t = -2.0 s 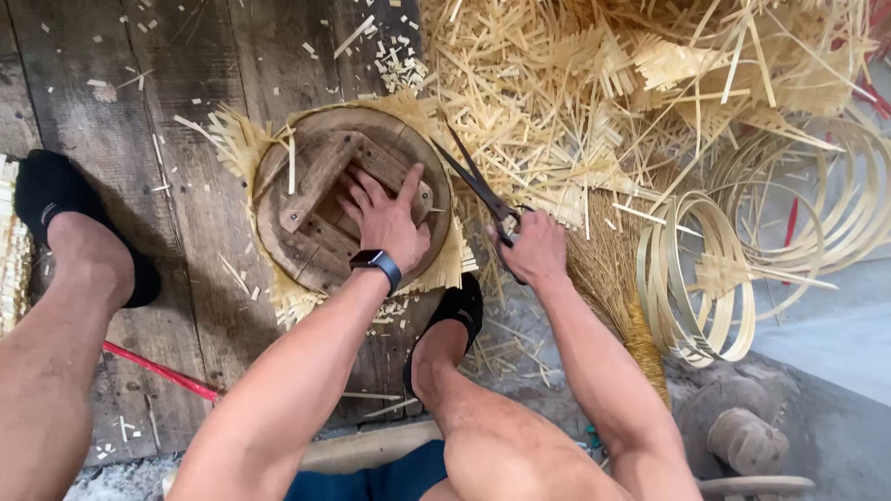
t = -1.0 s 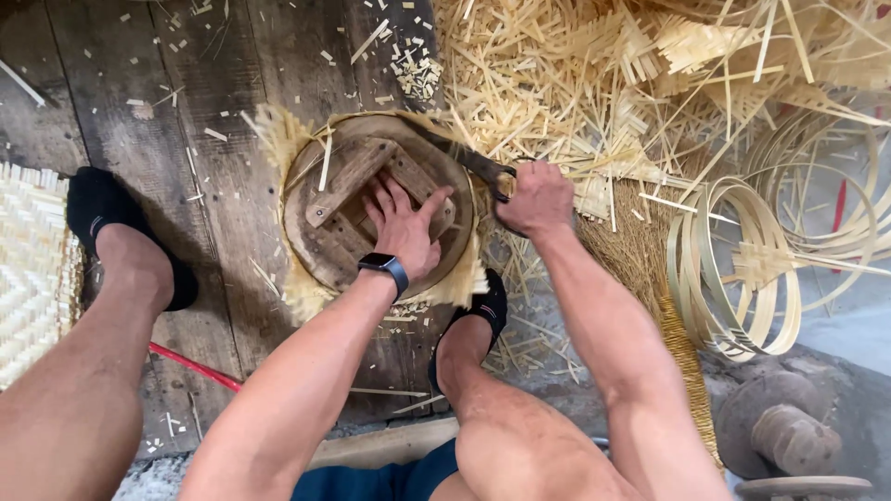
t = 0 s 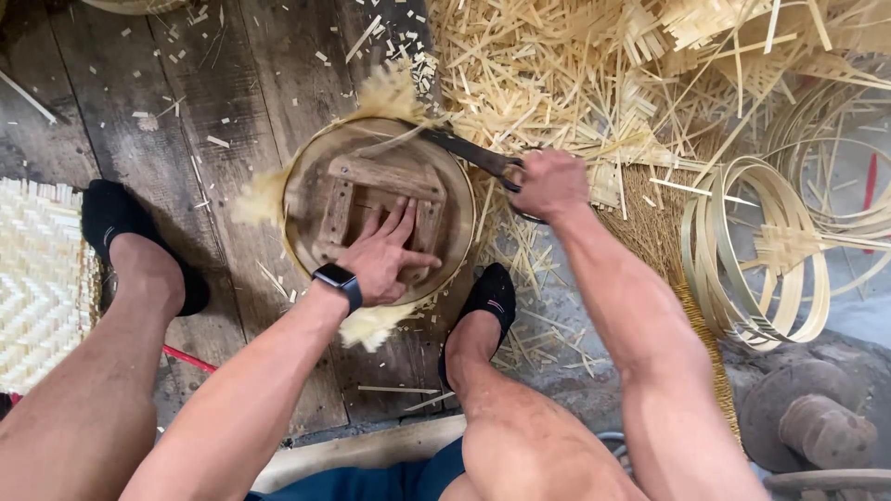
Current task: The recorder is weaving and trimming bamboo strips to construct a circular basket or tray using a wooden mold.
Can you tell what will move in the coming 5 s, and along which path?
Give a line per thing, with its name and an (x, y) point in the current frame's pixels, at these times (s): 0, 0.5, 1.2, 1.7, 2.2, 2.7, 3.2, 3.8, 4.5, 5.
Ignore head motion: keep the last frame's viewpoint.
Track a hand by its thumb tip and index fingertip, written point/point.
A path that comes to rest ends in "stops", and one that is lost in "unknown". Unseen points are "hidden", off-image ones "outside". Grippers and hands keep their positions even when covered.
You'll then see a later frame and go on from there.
large black scissors: (490, 161) (482, 159) (519, 175) (491, 177) (499, 190) (503, 183) (518, 186) (481, 159) (466, 143) (494, 174)
round wooden mold: (380, 212) (384, 213) (380, 220) (377, 214) (371, 216) (366, 222) (362, 220) (378, 212) (380, 203) (387, 201)
round woven bamboo tray: (380, 214) (383, 216) (380, 221) (377, 215) (371, 217) (367, 224) (363, 221) (378, 213) (380, 204) (387, 202)
left hand: (397, 293)/(438, 261) (419, 281)/(416, 214) (428, 272)/(390, 192) (422, 271)/(404, 205) (419, 269)/(407, 205) (398, 287)/(414, 222) (435, 256)/(375, 194) (434, 269)/(408, 198) (405, 280)/(418, 204) (395, 283)/(427, 211)
right hand: (513, 180)/(538, 175) (510, 177)/(529, 164) (545, 187)/(569, 179) (517, 195)/(531, 189) (522, 209)/(537, 208) (532, 195)/(546, 197) (540, 192)/(557, 194) (516, 190)/(538, 175) (502, 179)/(525, 148) (517, 204)/(545, 183)

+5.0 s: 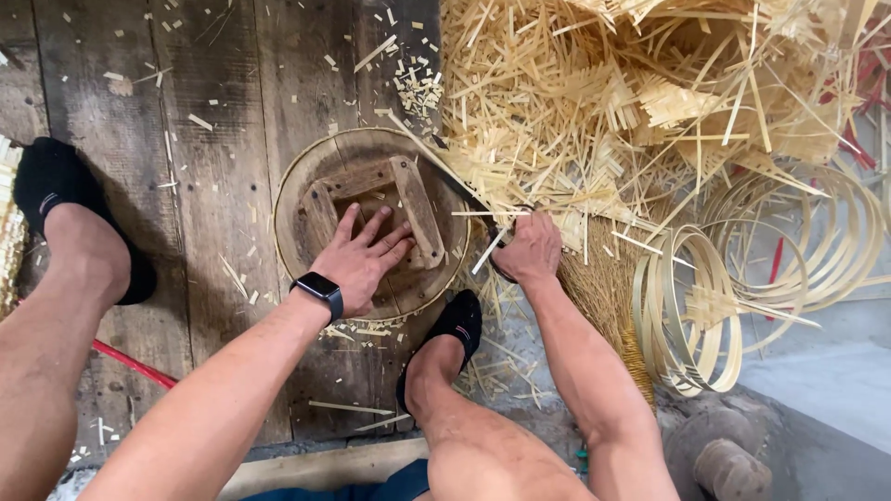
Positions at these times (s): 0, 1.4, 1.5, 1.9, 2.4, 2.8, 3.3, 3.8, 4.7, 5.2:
large black scissors: (477, 209) (561, 193) (553, 195) (546, 191) stops
round wooden mold: (372, 223) (385, 235) (385, 235) (373, 240) (373, 226) (378, 230) (384, 225) (391, 207) (631, 282) (634, 302)
round woven bamboo tray: (372, 224) (385, 235) (385, 235) (373, 240) (373, 226) (378, 230) (384, 227) (391, 208) (441, 196) hidden
left hand: (367, 305)/(409, 237) (410, 195)/(421, 193) (423, 140)/(422, 139) (451, 184)/(432, 172) (348, 140)/(334, 132) (339, 145)/(327, 131) (293, 254)/(290, 257) (344, 289)/(334, 286) (359, 255)/(369, 245) outside
right hand: (495, 239)/(523, 223) (550, 232)/(599, 211) (527, 242)/(554, 230) (455, 247)/(456, 251) (448, 265)/(453, 264) (450, 264)/(453, 261) (458, 265)/(458, 260) (458, 260)/(462, 264) (600, 301)/(594, 235) (616, 330)/(624, 291)

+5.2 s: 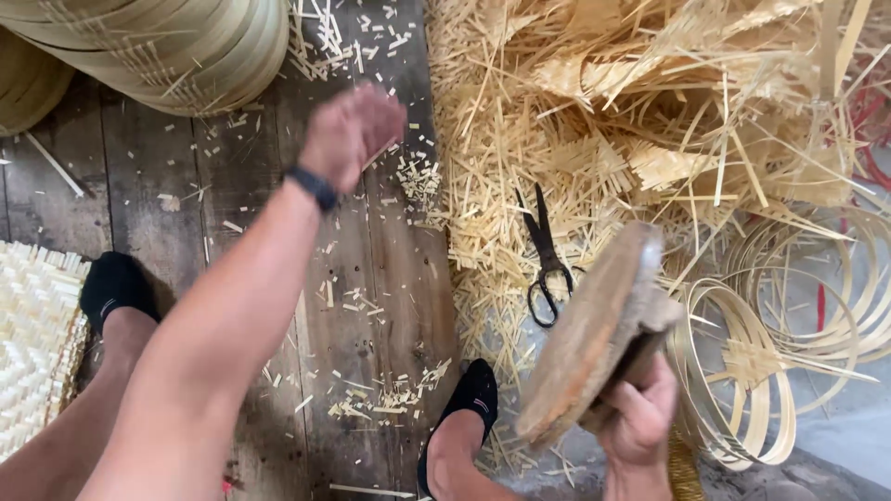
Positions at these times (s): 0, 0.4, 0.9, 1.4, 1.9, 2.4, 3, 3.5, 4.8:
round wooden mold: (596, 334) (402, 299) (362, 312) (346, 304) (332, 298) (354, 293) (369, 288) hidden hidden
square woven bamboo mat: (33, 334) outside outside outside outside outside outside (373, 284) (366, 272)
left hand: (373, 94)/(379, 87) (113, 263)/(93, 232) (69, 365)/(33, 376) (61, 352)/(19, 350) (40, 350)/(28, 349) (87, 345)/(58, 347) outside (368, 414)/(382, 380) (302, 284)/(279, 283)
right hand: (610, 377)/(614, 338) (504, 299)/(456, 259) (482, 314)/(464, 289) (450, 326)/(435, 300) (435, 325)/(420, 297) (442, 331)/(435, 304) (475, 315)/(476, 297) (461, 308)/(468, 298) (384, 333)/(383, 287)

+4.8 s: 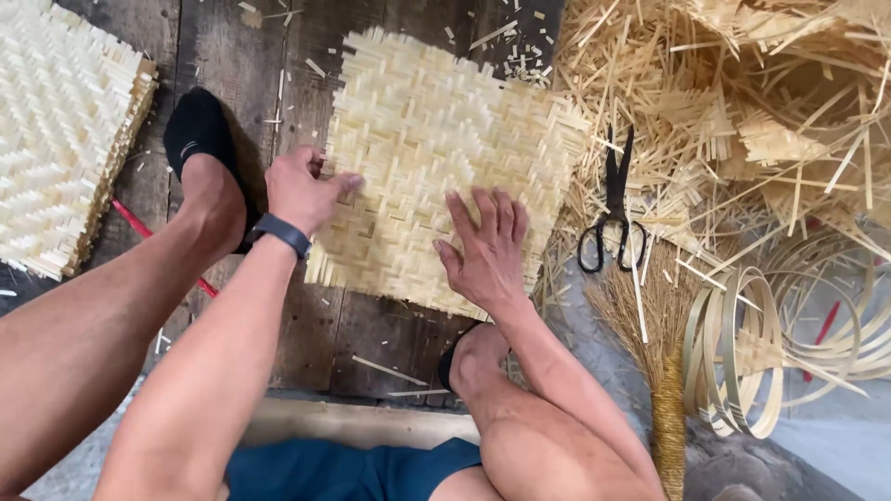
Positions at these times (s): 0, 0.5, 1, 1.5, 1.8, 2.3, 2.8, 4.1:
square woven bamboo mat: (439, 174) (426, 165) (459, 178) stops
thin bamboo hoop: hidden (776, 357) outside (531, 142) (490, 142) (493, 114) (483, 148) (454, 165)
left hand: (356, 170)/(329, 163) (349, 172)/(317, 147) (419, 143)/(383, 123) (364, 55)/(398, 67) (339, 76)/(359, 113) (331, 91)/(350, 128) (333, 108)/(352, 143) (357, 164)/(344, 137)
right hand: (438, 245)/(451, 196) (748, 370)/(782, 372) (890, 408)/outside (790, 158)/(868, 88) (663, 132)/(606, 153) (650, 183)/(605, 196) (659, 167)/(607, 175) (553, 192)/(560, 170)

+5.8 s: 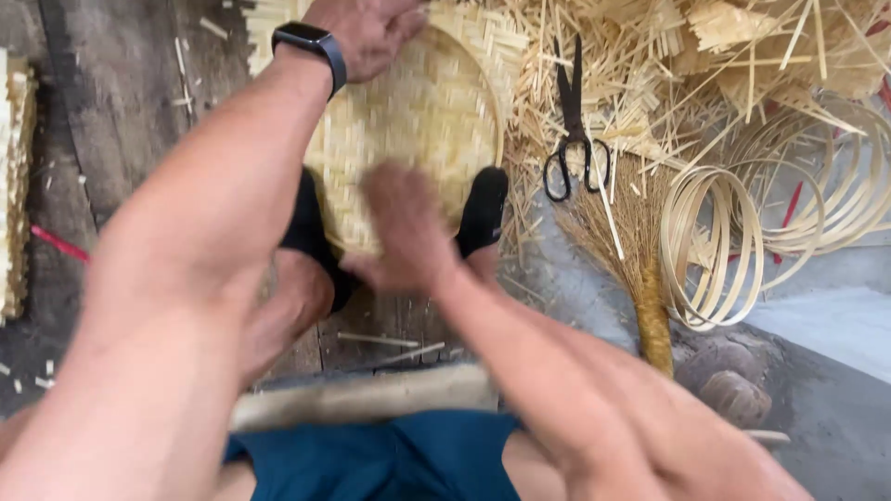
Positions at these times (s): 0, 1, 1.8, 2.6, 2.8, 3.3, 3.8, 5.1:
large black scissors: (574, 125) (574, 125) (574, 125) (574, 125) (574, 125) (574, 125) (554, 143) (497, 145)
round wooden mold: hidden hidden hidden hidden hidden (415, 152) (372, 170) (373, 174)
square woven bamboo mat: (397, 132) (398, 147) (383, 160) (376, 95) (376, 95) (395, 160) (368, 171) (368, 176)
thin bamboo hoop: (401, 139) (396, 151) (382, 163) (376, 95) (376, 95) (399, 176) (368, 176) (368, 178)
left hand: (423, 21)/(417, 20) (415, 23)/(403, 48) (345, 31)/(320, 78) (212, 51)/(219, 73) (235, 55)/(247, 81) (135, 52)/(236, 54) (414, 156)/(332, 108) (403, 240)/(432, 171)
right hand: (356, 245)/(379, 171) (478, 62)/(475, 107) (474, 69)/(468, 103) (636, 59)/(623, 99) (518, 120)/(509, 132) (590, 119)/(520, 117) (537, 189)/(563, 174) (506, 167)/(536, 164)

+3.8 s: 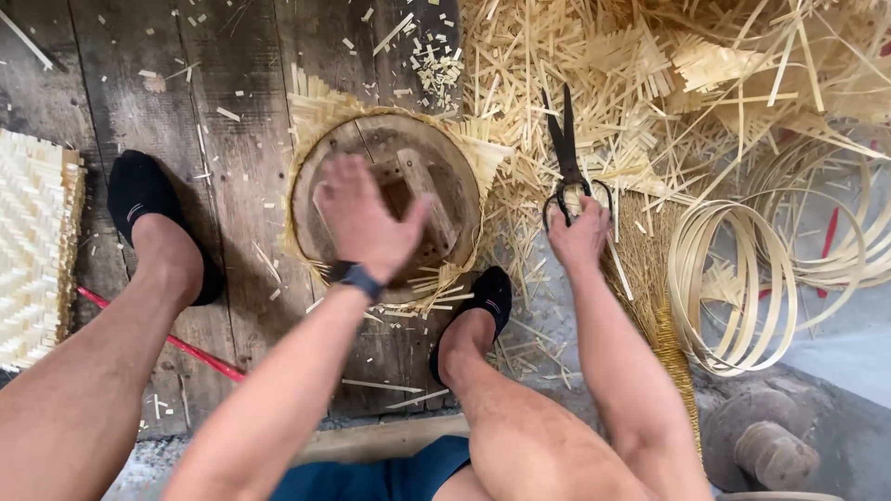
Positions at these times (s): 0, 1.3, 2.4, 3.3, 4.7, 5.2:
large black scissors: (571, 170) (511, 175) (478, 159) (495, 175) (515, 175) (508, 173)
round wooden mold: (386, 203) (387, 207) (387, 208) (398, 216) (390, 204) (378, 202)
left hand: (423, 190)/(351, 149) (416, 267)/(442, 202) (442, 263)/(409, 192) (406, 285)/(429, 217) (424, 273)/(439, 199) (389, 280)/(431, 227)
right hand: (554, 215)/(580, 200) (518, 196)/(549, 192) (513, 203)/(527, 174) (511, 203)/(536, 184) (536, 191)/(554, 193) (535, 196)/(549, 188)

